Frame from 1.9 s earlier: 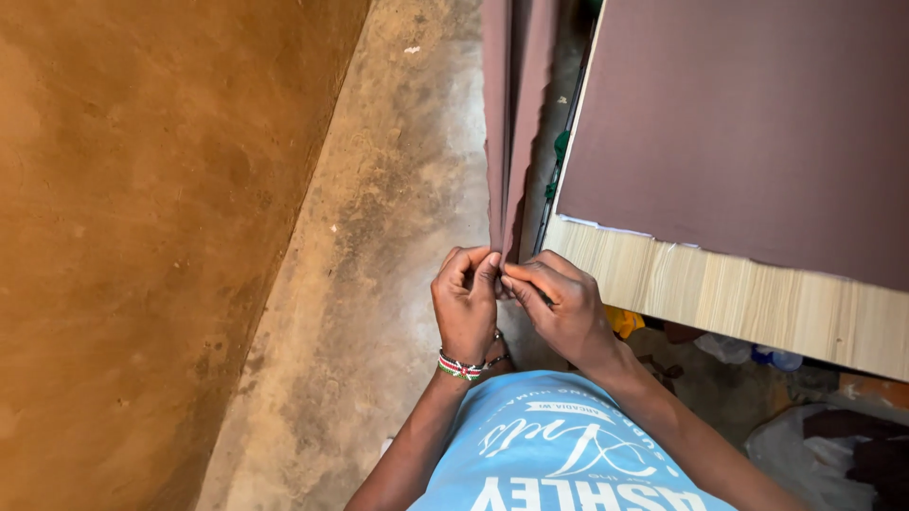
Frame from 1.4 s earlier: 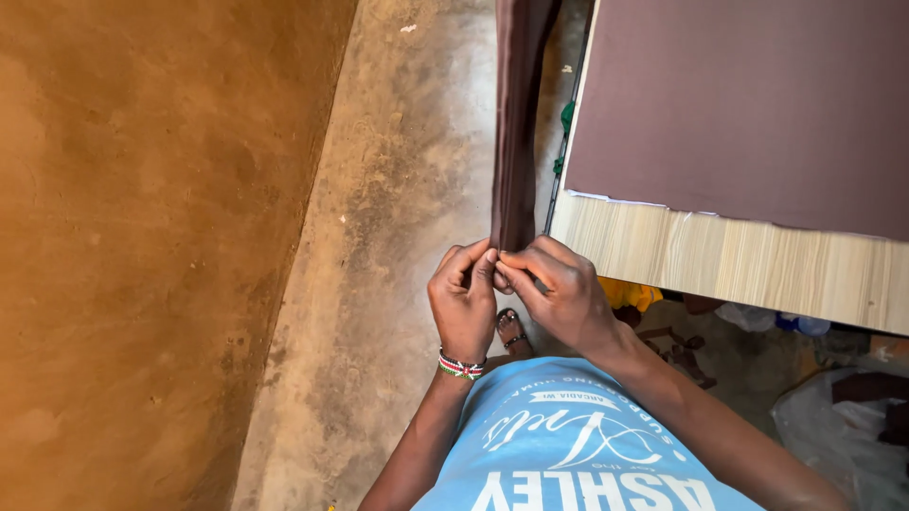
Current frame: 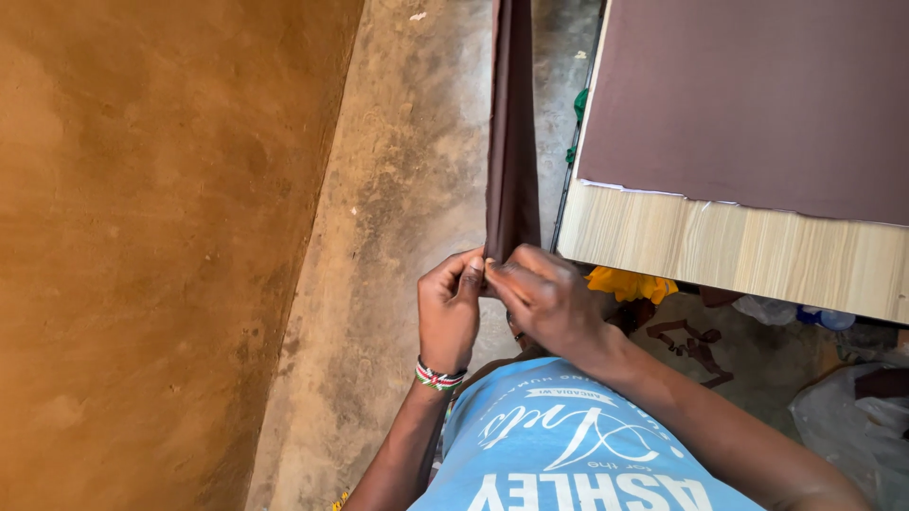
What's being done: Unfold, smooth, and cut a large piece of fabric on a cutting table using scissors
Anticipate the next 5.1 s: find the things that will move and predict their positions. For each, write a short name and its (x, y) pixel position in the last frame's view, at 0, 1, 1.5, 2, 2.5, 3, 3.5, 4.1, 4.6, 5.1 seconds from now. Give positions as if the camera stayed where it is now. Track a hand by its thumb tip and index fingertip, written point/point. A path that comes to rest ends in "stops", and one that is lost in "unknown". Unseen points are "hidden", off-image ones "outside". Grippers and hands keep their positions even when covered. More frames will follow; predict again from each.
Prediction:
mauve-brown folded fabric sheet: (511, 128) (254, 41) (280, 47) outside outside outside outside outside (897, 88) (893, 94)
right hand: (494, 274)/(493, 281) (465, 258)/(450, 259) (584, 276)/(579, 276) outside outside outside outside outside outside outside

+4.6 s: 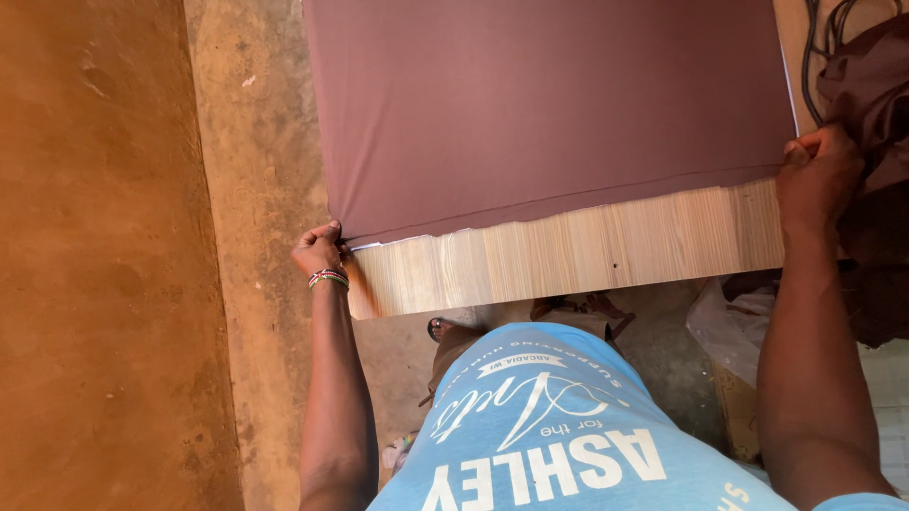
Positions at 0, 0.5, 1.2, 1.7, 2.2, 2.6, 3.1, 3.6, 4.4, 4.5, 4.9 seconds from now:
mauve-brown folded fabric sheet: (551, 99) (551, 105) (556, 110) (546, 94) (524, 87) (432, 15) stops
left hand: (336, 224)/(333, 232) (338, 230)/(334, 239) (340, 232)/(338, 237) (342, 234)/(339, 241) (339, 234)/(338, 240) (348, 220)/(328, 220) (341, 229)/(356, 234) (332, 234)/(349, 231) (331, 237)/(350, 241) stops
right hand: (796, 150)/(800, 150) (796, 155)/(803, 157) (796, 156)/(801, 162) (812, 181)/(815, 162) (690, 195)/(698, 184) (576, 248)/(606, 235) (589, 252)/(598, 244) (593, 254)/(599, 243) stops

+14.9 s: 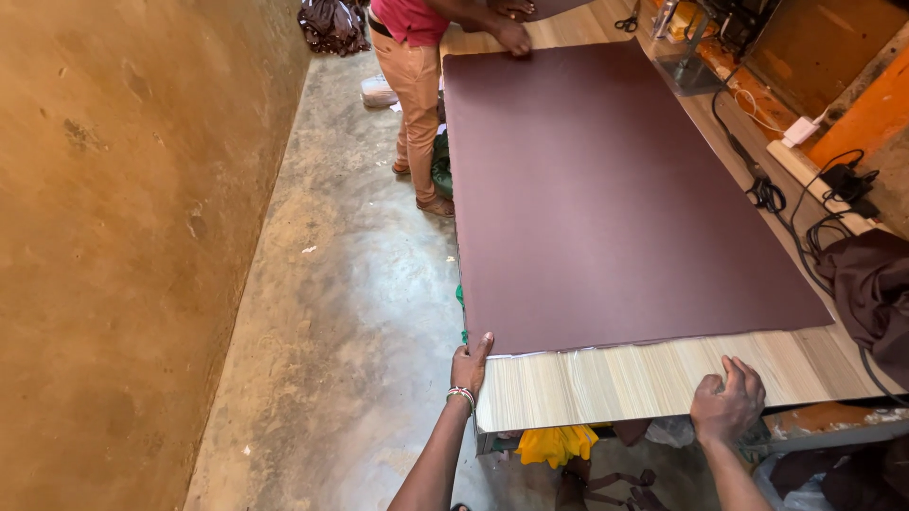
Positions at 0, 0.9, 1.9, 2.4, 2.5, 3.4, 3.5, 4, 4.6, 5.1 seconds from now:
left hand: (489, 335)/(485, 349) (502, 329)/(502, 337) (502, 322)/(503, 328) (492, 371)/(489, 374) (490, 390)/(482, 386) (473, 404)/(478, 399) (474, 397)/(476, 393) (470, 409)/(471, 414) (421, 444)/(426, 443) (385, 462)/(388, 460)
right hand: (720, 375)/(724, 359) (741, 375)/(740, 354) (731, 364)/(732, 350) (644, 383)/(666, 370) (594, 402)/(614, 383) (480, 437)/(497, 387) (482, 437)/(496, 389) (479, 438)/(493, 390) (483, 441)/(495, 390) (413, 474)/(415, 456)

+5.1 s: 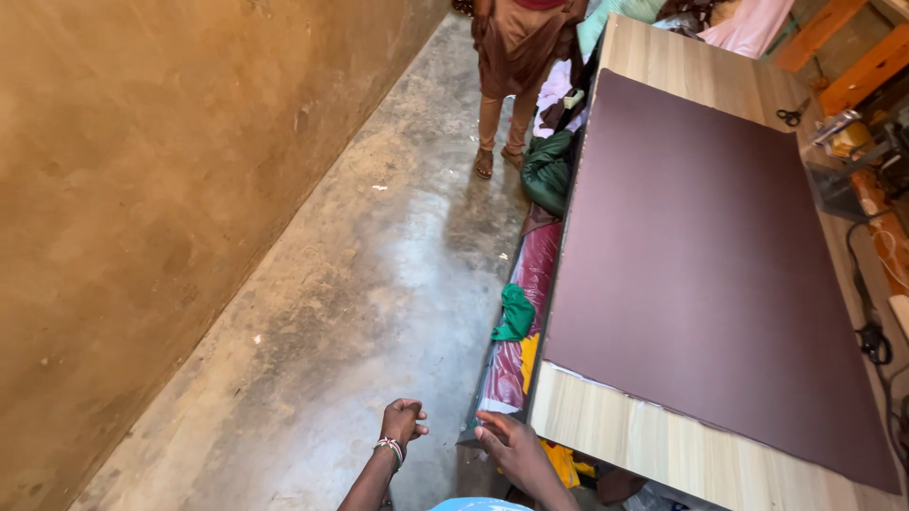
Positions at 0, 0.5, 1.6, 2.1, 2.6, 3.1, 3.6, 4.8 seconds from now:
long mauve-brown fabric length: hidden hidden (422, 244) (491, 247) (487, 257) (508, 208) (500, 208) (540, 240)
left hand: (418, 406)/(419, 406) (354, 193)/(394, 205) (291, 278)/(300, 251) (350, 322)/(351, 296) (409, 366)/(411, 365) (495, 287)/(480, 297) (489, 273)/(485, 278) (387, 344)/(391, 348)
right hand: (476, 430)/(474, 415) (598, 265)/(582, 254) (539, 434)/(536, 430) (634, 415)/(622, 401) (532, 405)/(526, 402) (469, 401)/(479, 417) (487, 406)/(498, 425) (674, 341)/(664, 345)

